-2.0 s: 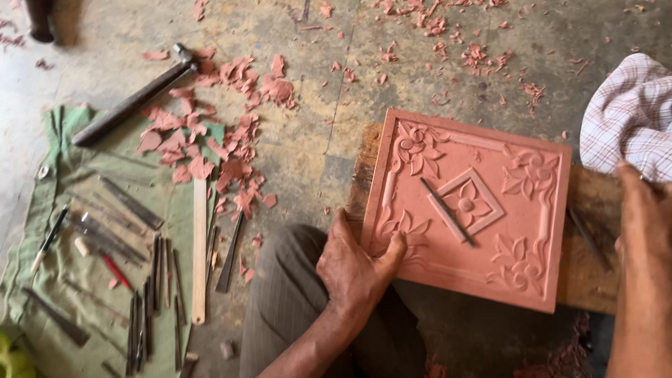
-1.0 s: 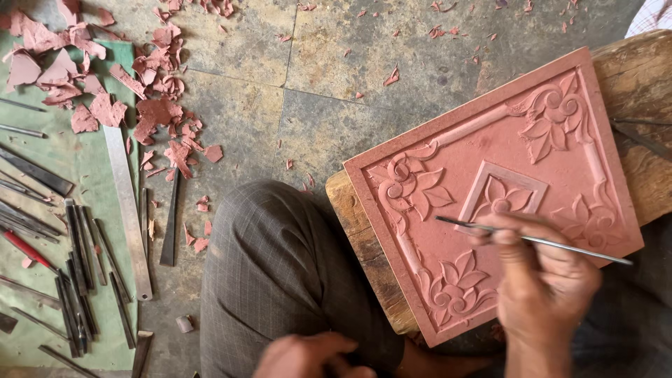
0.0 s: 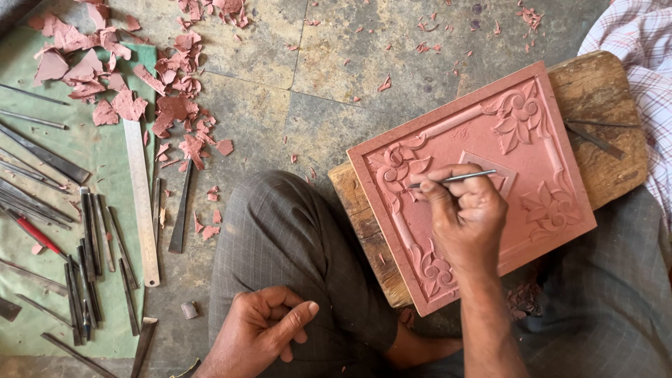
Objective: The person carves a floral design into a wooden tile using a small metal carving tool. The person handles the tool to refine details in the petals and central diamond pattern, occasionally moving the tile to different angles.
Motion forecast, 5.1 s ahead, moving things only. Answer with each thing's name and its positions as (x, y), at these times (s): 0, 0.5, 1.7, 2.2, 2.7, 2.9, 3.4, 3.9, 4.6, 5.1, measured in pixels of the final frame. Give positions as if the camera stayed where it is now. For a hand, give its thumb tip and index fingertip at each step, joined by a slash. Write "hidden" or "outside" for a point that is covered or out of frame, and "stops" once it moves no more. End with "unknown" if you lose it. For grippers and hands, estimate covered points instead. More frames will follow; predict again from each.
thin metal carving tool: (453, 180) (454, 174) (399, 196) (425, 144) (426, 138) (417, 138) (424, 142) (414, 142) (418, 145) (424, 143)
left hand: (309, 308)/(307, 316) (310, 307)/(307, 317) (316, 313)/(306, 328) stops
right hand: (425, 179)/(431, 174) (426, 179)/(437, 170) (377, 181)/(381, 180) (404, 150)/(407, 146) (402, 145)/(408, 139) (397, 148)/(402, 142) (404, 147)/(408, 143) (398, 148)/(401, 145) (403, 150)/(406, 146) (407, 144)/(409, 144)

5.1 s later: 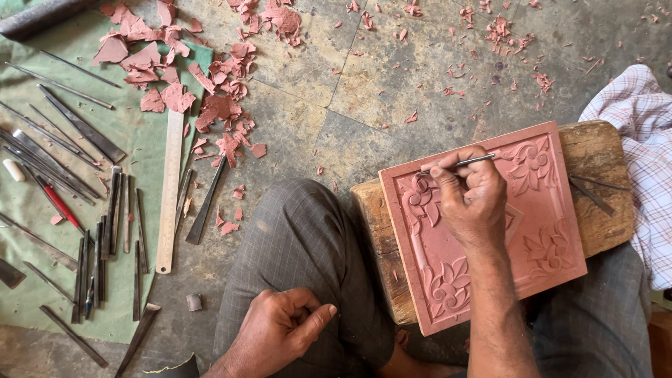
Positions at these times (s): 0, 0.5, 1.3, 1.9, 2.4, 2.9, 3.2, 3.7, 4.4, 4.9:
thin metal carving tool: (455, 165) (448, 186) (441, 217) (433, 211) (427, 206) (437, 225) (434, 213) (434, 228) (431, 216) (432, 217)
left hand: (329, 312)/(316, 321) (332, 309)/(319, 318) (336, 312)/(322, 323) (312, 230)/(299, 243) (327, 293)/(315, 301) (331, 296)/(316, 308) stops
right hand: (437, 164)/(440, 164) (428, 180)/(433, 179) (421, 200)/(420, 196) (422, 187)/(423, 179) (408, 188)/(410, 179) (418, 207)/(418, 206) (417, 192)/(415, 191) (418, 206)/(417, 205) (415, 195)/(415, 195) (417, 198)/(417, 196)

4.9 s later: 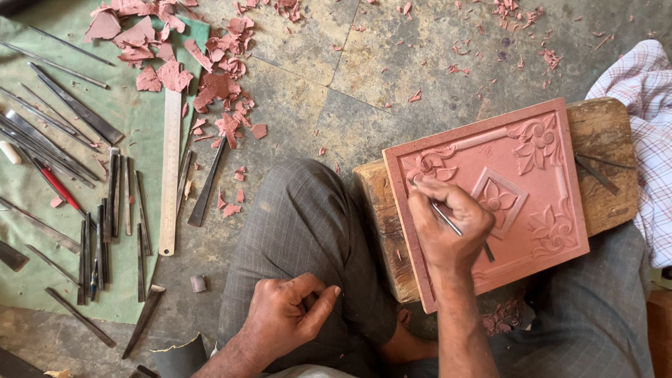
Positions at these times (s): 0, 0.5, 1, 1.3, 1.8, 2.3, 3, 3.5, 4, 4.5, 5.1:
thin metal carving tool: (437, 210) (431, 202) (436, 211) (433, 206) (440, 215) (437, 224) (444, 236) (441, 233) (457, 238) (459, 223) (468, 215)
right hand: (422, 190)/(421, 188) (418, 185)/(418, 181) (419, 190)/(419, 186) (416, 184)/(417, 181) (421, 198)/(422, 193) (418, 207)/(421, 203) (426, 220)/(428, 214) (423, 215)/(426, 209) (436, 221)/(438, 213) (439, 208)/(444, 201) (443, 209)/(445, 201)

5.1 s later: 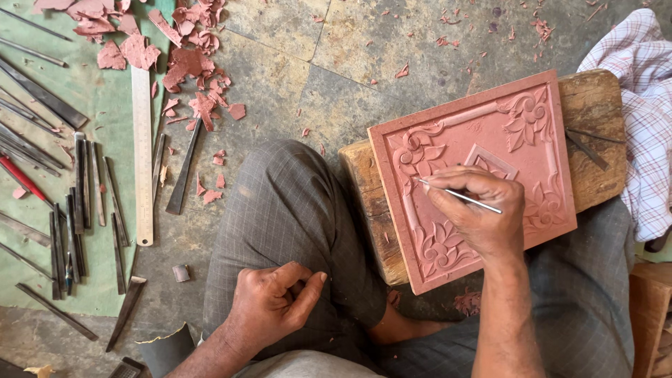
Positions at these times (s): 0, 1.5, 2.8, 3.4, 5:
thin metal carving tool: (458, 195) (433, 213) hidden hidden hidden
steel ruler: (143, 154) (143, 154) (143, 154) (143, 154) (1, 149)
left hand: (320, 277)/(305, 287) (320, 278)/(304, 288) (314, 282)/(291, 295) (223, 294)/(223, 297) outside
right hand: (433, 190)/(435, 181) (413, 197)/(416, 189) (430, 212)/(447, 207) (374, 240)/(381, 239) unknown

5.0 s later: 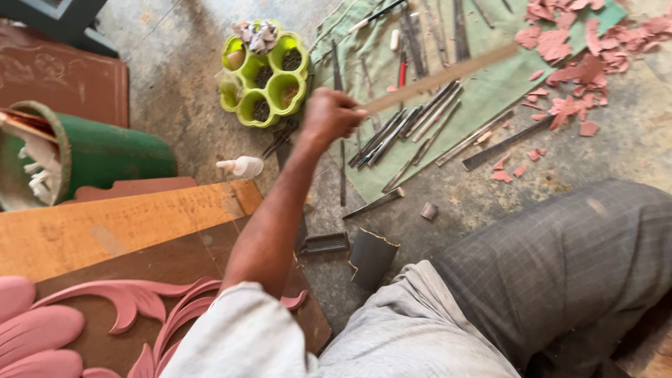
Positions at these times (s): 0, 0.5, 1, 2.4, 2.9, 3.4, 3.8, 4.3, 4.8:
steel ruler: (439, 79) (318, 116) (320, 132) hidden hidden (610, 133) stops
left hand: (362, 114)/(359, 111) (314, 169)/(316, 168) (331, 182)/(310, 180) (523, 269)/(529, 211) (510, 257)/(513, 210) (510, 141)/(500, 109) (614, 297)/(612, 217) (620, 304)/(623, 225) (616, 303)/(620, 227)

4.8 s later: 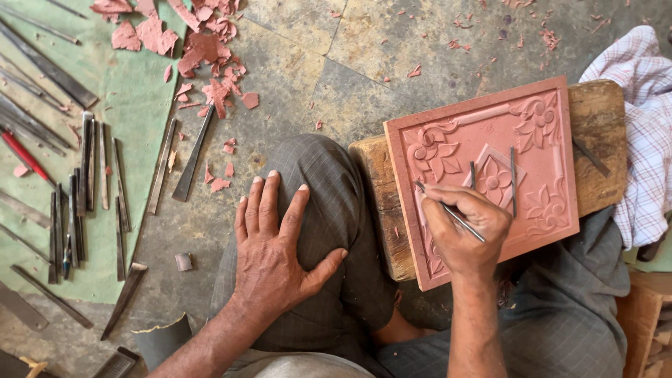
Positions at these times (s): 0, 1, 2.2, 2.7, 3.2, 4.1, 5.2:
thin dark metal carving tool: (450, 212) (449, 211) (447, 222) (445, 210) (445, 220) (460, 249) (464, 256)
right hand: (430, 196)/(432, 186) (427, 194)/(430, 185) (427, 202)/(426, 193) (426, 196)/(425, 187) (426, 202)/(424, 195) (440, 233)/(438, 225) (443, 236)/(441, 228)

